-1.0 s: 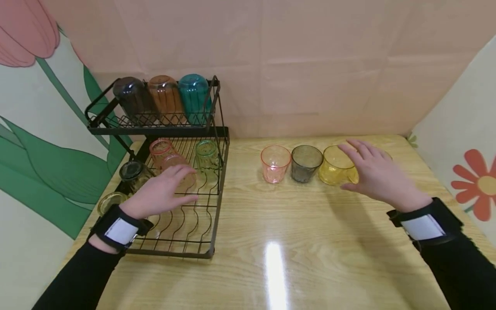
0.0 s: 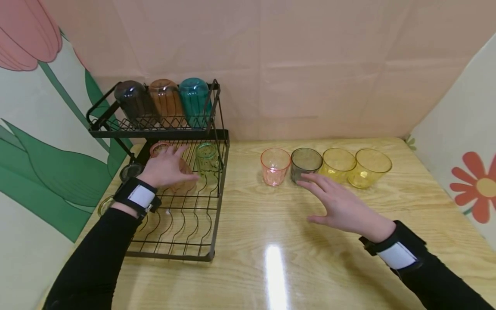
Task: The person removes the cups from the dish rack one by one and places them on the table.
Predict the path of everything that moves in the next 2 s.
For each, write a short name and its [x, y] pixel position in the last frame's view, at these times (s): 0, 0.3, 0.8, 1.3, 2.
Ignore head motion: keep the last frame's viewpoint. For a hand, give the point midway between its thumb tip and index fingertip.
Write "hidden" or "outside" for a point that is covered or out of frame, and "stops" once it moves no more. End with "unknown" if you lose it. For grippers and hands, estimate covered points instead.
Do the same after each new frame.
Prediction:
left hand: [206, 161] [205, 170] [203, 171] [201, 168] [201, 167]

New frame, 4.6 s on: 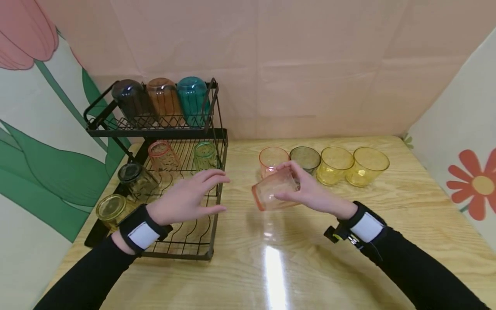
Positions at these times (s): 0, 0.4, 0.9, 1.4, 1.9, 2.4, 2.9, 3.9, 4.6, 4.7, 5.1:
left hand: [240, 194] [221, 191] [217, 192] [217, 194] [216, 193] [215, 173] [218, 151] [230, 154] [228, 151] [227, 151] [223, 150]
right hand: [288, 182] [288, 190] [284, 200] [280, 201] [279, 200] [274, 196] [285, 211] [298, 216] stops

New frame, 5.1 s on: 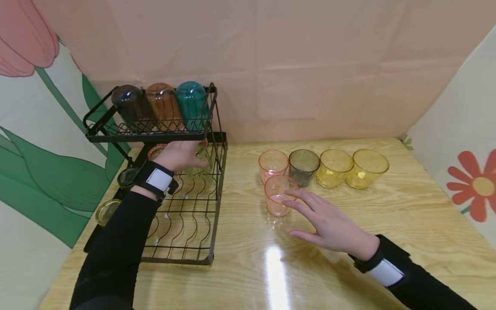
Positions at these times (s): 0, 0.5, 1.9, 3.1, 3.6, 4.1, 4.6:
green glass cup: [198, 160] [199, 174] [282, 191] [308, 186] [327, 179] [320, 190] [312, 194]
left hand: [222, 154] [221, 170] [303, 199] [256, 198] [229, 196] [228, 197] [226, 200]
right hand: [298, 216] [301, 217] [318, 170] [328, 167] [335, 171] [316, 194] [310, 197]

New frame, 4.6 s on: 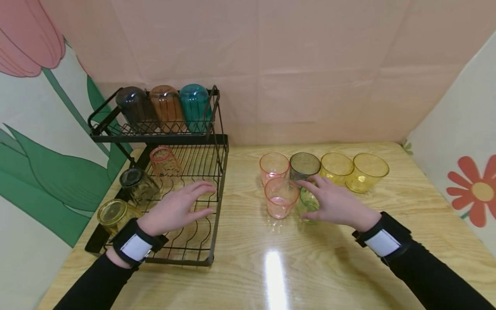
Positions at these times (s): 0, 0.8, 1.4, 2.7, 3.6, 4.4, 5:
yellow glass cup: [121, 219] [121, 219] [121, 219] [125, 219] [156, 196] [246, 190] [286, 195]
left hand: [227, 201] [181, 193] [150, 190] [145, 211] [176, 194] [271, 200] [301, 201]
right hand: [311, 200] [312, 195] [316, 194] [319, 192] [317, 193] [318, 176] [313, 176]

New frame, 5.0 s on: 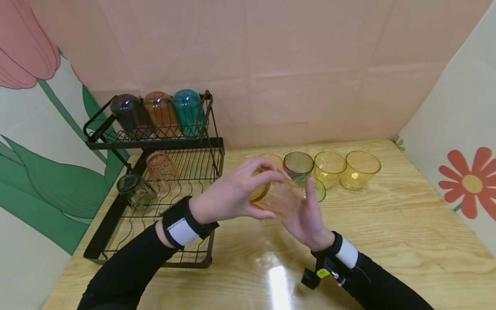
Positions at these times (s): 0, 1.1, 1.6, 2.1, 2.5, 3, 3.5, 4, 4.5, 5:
yellow glass cup: [276, 194] [305, 187] [343, 165] [352, 182] [345, 192] [341, 200] stops
left hand: [292, 199] [250, 200] [220, 201] [216, 203] [216, 204] [215, 204] [213, 204] [181, 186] [165, 168] [160, 183]
right hand: [305, 175] [325, 171] [358, 153] [351, 184] [343, 196] [341, 196] [349, 192] [341, 185] [325, 187] [322, 189]

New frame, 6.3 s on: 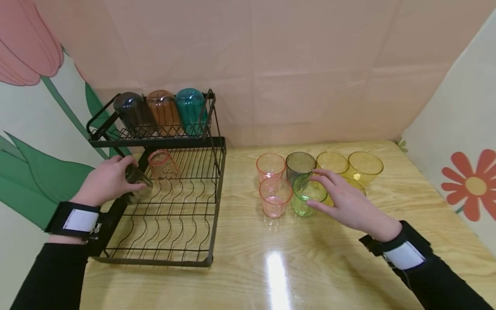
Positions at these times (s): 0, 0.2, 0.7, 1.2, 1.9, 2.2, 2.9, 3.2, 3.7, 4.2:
smoky grey glass cup: [136, 181] [145, 182] [185, 188] [244, 201] [278, 203] [275, 204] [324, 195] [351, 179] [387, 171] [391, 184]
left hand: [155, 176] [165, 175] [205, 186] [262, 200] [295, 207] [286, 207] [241, 201] [234, 196] [225, 194] [221, 193]
right hand: [321, 191] [323, 189] [322, 180] [328, 163] [296, 188] [298, 187] [339, 180] [366, 166] [399, 157] [396, 176]

